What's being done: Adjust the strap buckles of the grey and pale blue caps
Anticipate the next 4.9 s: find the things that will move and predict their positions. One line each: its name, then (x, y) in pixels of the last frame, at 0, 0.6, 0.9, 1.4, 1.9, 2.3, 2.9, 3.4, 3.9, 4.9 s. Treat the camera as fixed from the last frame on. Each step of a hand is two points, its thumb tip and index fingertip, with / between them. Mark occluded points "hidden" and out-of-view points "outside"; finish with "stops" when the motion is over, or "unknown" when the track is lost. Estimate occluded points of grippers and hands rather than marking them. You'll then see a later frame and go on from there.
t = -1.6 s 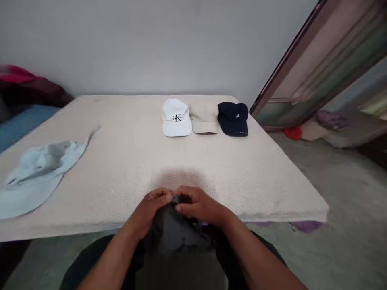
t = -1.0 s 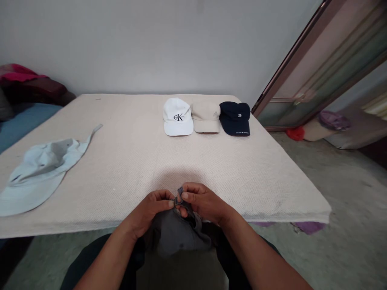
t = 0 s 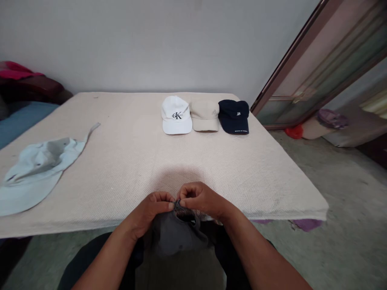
right hand: (181, 204)/(186, 204) (182, 204)/(184, 205) (180, 202)/(182, 203) (181, 198)/(184, 199) (184, 201)/(185, 202) (184, 202)/(185, 203) (183, 203)/(184, 203) (184, 205)/(185, 205) (181, 200)/(183, 201) (179, 194)/(181, 196)

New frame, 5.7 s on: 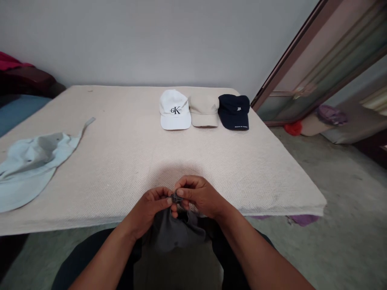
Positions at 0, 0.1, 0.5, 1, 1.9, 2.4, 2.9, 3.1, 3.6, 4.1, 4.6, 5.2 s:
grey cap with Always lettering: (175, 229) (175, 229) (177, 230) (179, 231) (179, 231) (178, 231) (178, 230) (177, 229) (179, 229) (180, 223) (182, 210) (178, 209)
left hand: (175, 199)/(176, 200) (175, 199)/(175, 200) (177, 200)/(177, 201) (180, 201)/(179, 203) (180, 202)/(180, 202) (182, 203)/(180, 201) (182, 201)/(178, 199) (180, 199)/(174, 197) (181, 199)/(174, 195) (183, 165)/(177, 166) (185, 168)/(184, 169) (178, 170)/(176, 171)
right hand: (178, 192)/(179, 192) (177, 195)/(177, 193) (178, 196)/(177, 194) (181, 201)/(178, 198) (183, 201)/(178, 198) (183, 202)/(179, 198) (180, 201)/(178, 196) (180, 199)/(176, 195) (180, 197)/(178, 193) (185, 166)/(182, 160) (186, 169)/(185, 165) (181, 170)/(178, 166)

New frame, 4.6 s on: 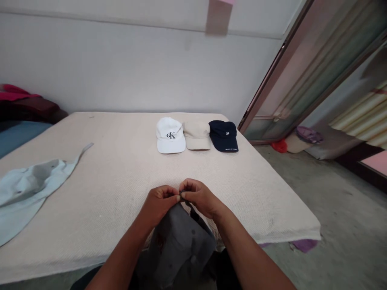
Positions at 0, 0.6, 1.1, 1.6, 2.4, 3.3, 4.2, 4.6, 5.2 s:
left hand: (182, 195)/(180, 196) (175, 197)/(173, 198) (175, 198)/(172, 199) (177, 199)/(173, 201) (175, 199)/(172, 201) (174, 196)/(173, 200) (171, 193)/(175, 198) (174, 194)/(170, 200) (175, 201)/(165, 205)
right hand: (183, 197)/(181, 192) (177, 197)/(175, 193) (177, 201)/(175, 194) (180, 201)/(178, 195) (179, 200)/(177, 195) (177, 201)/(172, 194) (179, 199)/(177, 194) (180, 202)/(176, 196) (182, 201)/(180, 200)

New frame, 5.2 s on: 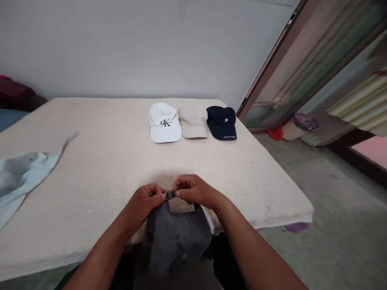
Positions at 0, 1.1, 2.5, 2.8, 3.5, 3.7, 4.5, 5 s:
grey cap with Always lettering: (178, 234) (182, 235) (177, 191) (204, 194) (269, 187) (278, 201) (260, 209) (279, 173)
left hand: (169, 194)/(158, 198) (176, 193)/(177, 197) (131, 163)/(140, 153) (162, 164)/(169, 161) (208, 182)/(214, 185) (216, 182)/(224, 190) (209, 174)/(220, 171) (212, 180)/(220, 180)
right hand: (176, 194)/(175, 192) (178, 199)/(172, 194) (226, 190)/(205, 187) (235, 188)/(223, 170) (283, 185)/(272, 171) (287, 190)/(271, 173) (272, 179)/(260, 166) (282, 155)/(275, 144)

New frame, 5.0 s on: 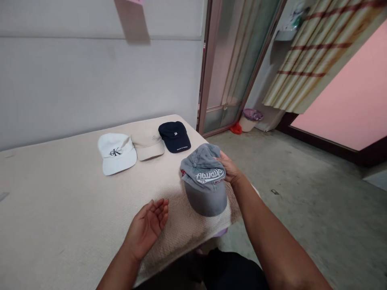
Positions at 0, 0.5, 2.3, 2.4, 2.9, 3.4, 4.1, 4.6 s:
grey cap with Always lettering: (204, 179) (208, 185) (193, 186) stops
pale blue cap: (4, 196) (4, 196) outside outside (51, 258) outside outside outside
left hand: (156, 202)/(163, 200) (166, 211)/(169, 209) outside outside outside/(63, 271) (28, 257)/(55, 247) outside/(69, 261) (72, 242)/(80, 232)
right hand: (211, 160)/(207, 150) (214, 161)/(216, 161) (92, 263)/(94, 267) (94, 262)/(94, 265) (105, 205)/(92, 215) (98, 244)/(96, 234) (114, 228)/(111, 227) (125, 198)/(124, 205)

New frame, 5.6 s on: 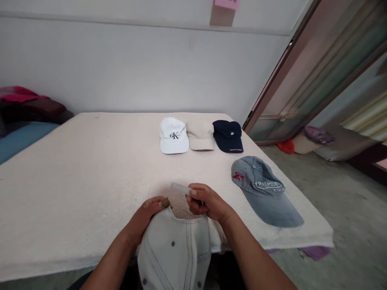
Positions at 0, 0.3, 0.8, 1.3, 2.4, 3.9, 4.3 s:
pale blue cap: (174, 248) (172, 250) (174, 252) (172, 252) (175, 256) (174, 259) (173, 259)
left hand: (168, 202)/(171, 205) (168, 204)/(168, 209) (169, 207)/(170, 207) (167, 206)/(165, 209) (176, 210)/(175, 216) (175, 217)/(181, 214) (174, 217)/(178, 216)
right hand: (190, 192)/(189, 200) (185, 202)/(182, 209) (184, 204)/(183, 209) (182, 204)/(184, 211) (181, 211)/(183, 218) (179, 211)/(175, 209) (180, 212)/(175, 210)

